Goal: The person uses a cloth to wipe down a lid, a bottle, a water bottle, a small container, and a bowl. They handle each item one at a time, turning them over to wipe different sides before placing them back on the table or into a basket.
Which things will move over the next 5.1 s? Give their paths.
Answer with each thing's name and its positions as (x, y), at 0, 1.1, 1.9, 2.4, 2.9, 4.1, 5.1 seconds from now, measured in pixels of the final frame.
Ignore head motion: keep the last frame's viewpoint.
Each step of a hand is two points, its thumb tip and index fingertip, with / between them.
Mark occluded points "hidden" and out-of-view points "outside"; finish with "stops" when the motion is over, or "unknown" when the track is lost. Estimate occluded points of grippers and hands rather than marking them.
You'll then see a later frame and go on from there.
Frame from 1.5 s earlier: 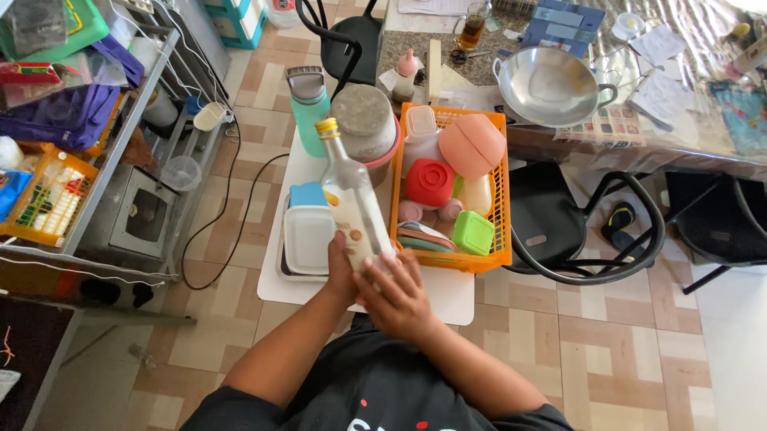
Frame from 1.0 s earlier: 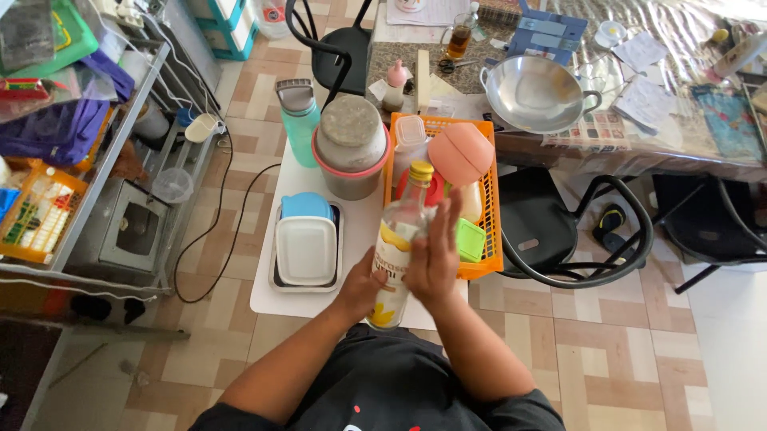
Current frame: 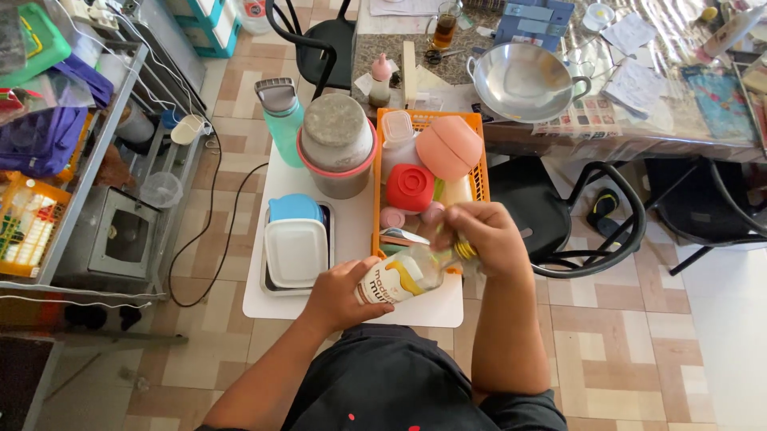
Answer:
clear glass bottle with yellow cap: (405, 274) (352, 238) (369, 255) (358, 252) (331, 228) (369, 267) (346, 255)
small white cloth: hidden (355, 288) (368, 266) (350, 279) (332, 292) (381, 217) hidden
left hand: (392, 310)/(379, 258) (343, 267)/(361, 259) (361, 278)/(367, 237) (341, 247)/(368, 233) (303, 241)/(353, 228) (354, 269)/(372, 248) (337, 267)/(359, 246)
right hand: (456, 208)/(444, 224) (363, 299)/(358, 283) (379, 265)/(375, 236) (364, 240)/(358, 208) (346, 310)/(328, 294) (388, 228)/(382, 205) (369, 236)/(366, 202)

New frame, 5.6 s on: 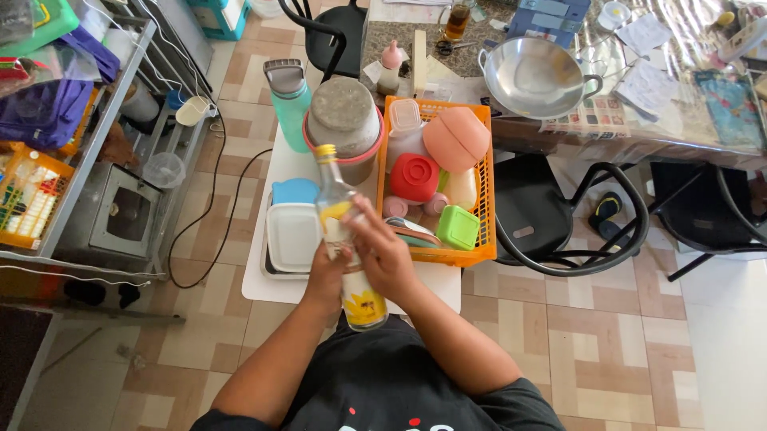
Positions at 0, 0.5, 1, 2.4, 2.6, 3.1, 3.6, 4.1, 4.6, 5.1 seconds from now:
clear glass bottle with yellow cap: (345, 237) (262, 222) (253, 235) (263, 269) (264, 275) (209, 227) (305, 194) (345, 197) (350, 191) (353, 185)
small white cloth: hidden hidden (346, 252) (342, 298) (333, 293) (346, 275) (347, 218) (363, 211) (362, 202) (357, 200)
left hand: (345, 247)/(348, 226) (263, 229)/(279, 211) (290, 249)/(265, 210) (291, 279)/(261, 245) (296, 287)/(260, 252) (230, 229)/(190, 220) (326, 208)/(295, 185) (353, 212)/(338, 181) (353, 197)/(342, 177) (353, 187)/(348, 171)
right hand: (362, 238)/(348, 218) (349, 271)/(335, 256) (339, 247)/(331, 234) (328, 271)/(311, 276) (324, 278)/(319, 290) (333, 263)/(337, 279) (335, 217)/(335, 182) (352, 212)/(356, 183) (354, 203)/(363, 181) (350, 198)/(364, 172)

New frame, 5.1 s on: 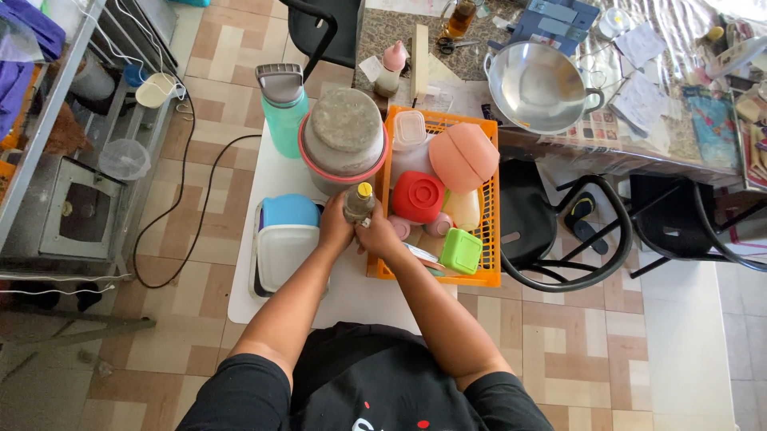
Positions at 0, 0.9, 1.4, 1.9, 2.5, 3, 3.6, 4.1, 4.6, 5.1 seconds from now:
teal water bottle with gray lid: (285, 115) (285, 115) (291, 104) (270, 107) (249, 210) (352, 303) (393, 347) (402, 350) (378, 329) (371, 337)
small white cloth: (364, 226) (370, 237) (341, 252) (341, 252) (397, 249) (445, 264) (443, 339) (442, 377) (423, 394) (454, 294)
left hand: (359, 210)/(353, 192) (322, 195)/(302, 174) (310, 123)/(254, 78) (287, 115)/(255, 84) (190, 204)/(203, 161) (373, 311)/(332, 255) (438, 345)/(387, 311) (430, 345)/(383, 312) (397, 339)/(348, 285) (377, 356)/(363, 284)
right hand: (357, 225)/(372, 194) (357, 237)/(382, 206) (327, 257)/(335, 225) (331, 257)/(339, 231) (396, 268)/(391, 243) (443, 278)/(459, 246) (434, 352)/(448, 306) (407, 354)/(441, 366) (400, 374)/(397, 363) (466, 297)/(455, 267)

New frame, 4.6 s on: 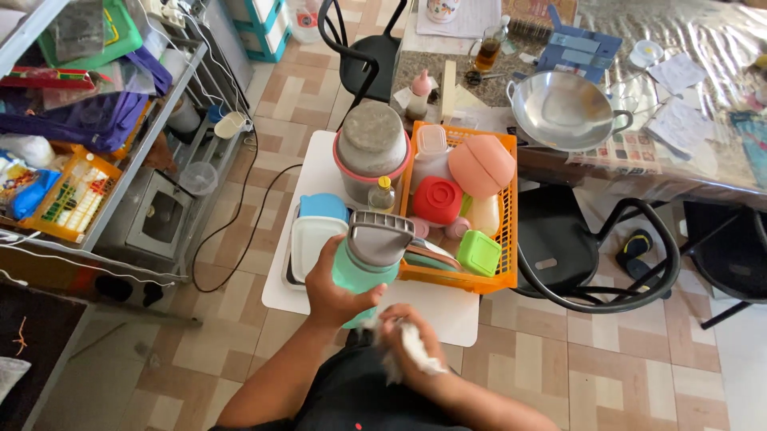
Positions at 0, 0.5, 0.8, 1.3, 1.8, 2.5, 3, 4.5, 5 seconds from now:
teal water bottle with gray lid: (364, 268) (361, 280) (370, 283) (378, 290) (369, 278) (361, 263) (352, 262) (384, 286) (379, 288)
small white cloth: (407, 345) (439, 255) (423, 255) (428, 289) (444, 255) (432, 250) (404, 240) (436, 208) (413, 212)
left hand: (383, 285)/(345, 236) (367, 304)/(361, 242) (372, 307)/(377, 245) (378, 319)/(390, 262) (395, 308)/(376, 245) (397, 273)/(363, 227) (399, 273)/(362, 222) (366, 266)/(383, 241) (361, 269)/(380, 243)
right hand: (387, 323)/(387, 316) (449, 258)/(441, 232) (418, 270)/(423, 262) (433, 305)/(421, 297) (433, 253)/(423, 242) (427, 250)/(426, 236) (395, 251)/(387, 234) (417, 212)/(408, 193) (414, 214)/(408, 199)

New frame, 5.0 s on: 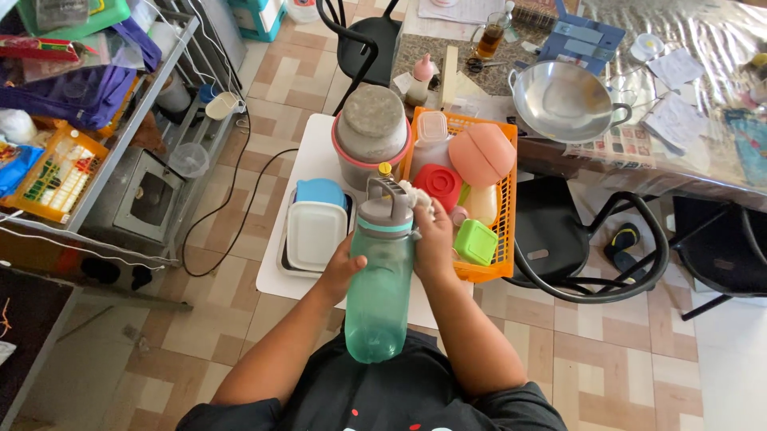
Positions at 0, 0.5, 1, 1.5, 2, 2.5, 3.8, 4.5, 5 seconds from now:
teal water bottle with gray lid: (381, 278) (379, 276) (373, 277) (373, 278) (378, 271) (381, 274) (380, 286) (381, 287) (375, 293)
small white cloth: (417, 201) (422, 230) (347, 262) (415, 238) (410, 231) (396, 253) (402, 243) (395, 263) (398, 282)
left hand: (363, 258)/(382, 231) (369, 248)/(377, 229) (317, 236)/(363, 226) (366, 264)/(365, 232) (347, 244)/(359, 222) (355, 250)/(369, 224) (339, 244)/(380, 231) (339, 249)/(381, 237) (335, 257)/(381, 243)
right hand: (418, 203)/(412, 189) (416, 227)/(417, 216) (356, 277)/(348, 263) (410, 235)/(401, 224) (407, 243)/(407, 224) (393, 262)/(389, 243) (393, 253)/(389, 233) (405, 278)/(383, 254) (399, 298)/(388, 268)

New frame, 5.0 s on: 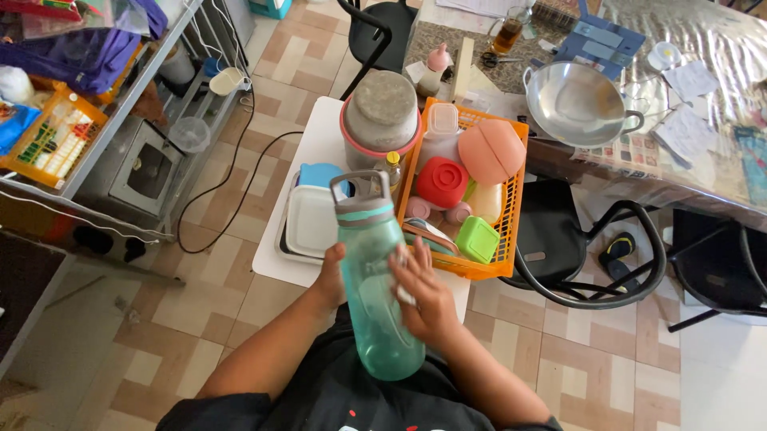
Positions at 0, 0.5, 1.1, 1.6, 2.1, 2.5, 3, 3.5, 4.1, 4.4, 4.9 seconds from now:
teal water bottle with gray lid: (376, 283) (367, 280) (387, 274) (389, 270) (376, 242) (374, 246) (375, 246) (388, 240) (385, 248) (384, 255) (338, 216)
small white cloth: (401, 273) (374, 298) (425, 267) (427, 218) (379, 253) (418, 238) (420, 265) (413, 252) (381, 233) (419, 222) (369, 298)
left hand: (338, 244)/(385, 232) (323, 245)/(368, 234) (351, 238)/(360, 217) (394, 271)/(382, 217) (386, 257)/(350, 194) (360, 250)/(360, 199) (344, 240)/(367, 204) (363, 228)/(373, 192) (403, 279)/(373, 198) (390, 280)/(374, 207) (333, 243)/(333, 197)
right hand: (401, 289)/(392, 259) (388, 308)/(363, 282) (423, 257)/(415, 233) (417, 221)/(423, 184) (383, 253)/(371, 227) (413, 237)/(412, 203) (416, 258)/(413, 223) (413, 250)/(416, 218) (392, 233)/(380, 200) (413, 223)/(413, 190) (387, 298)/(364, 273)

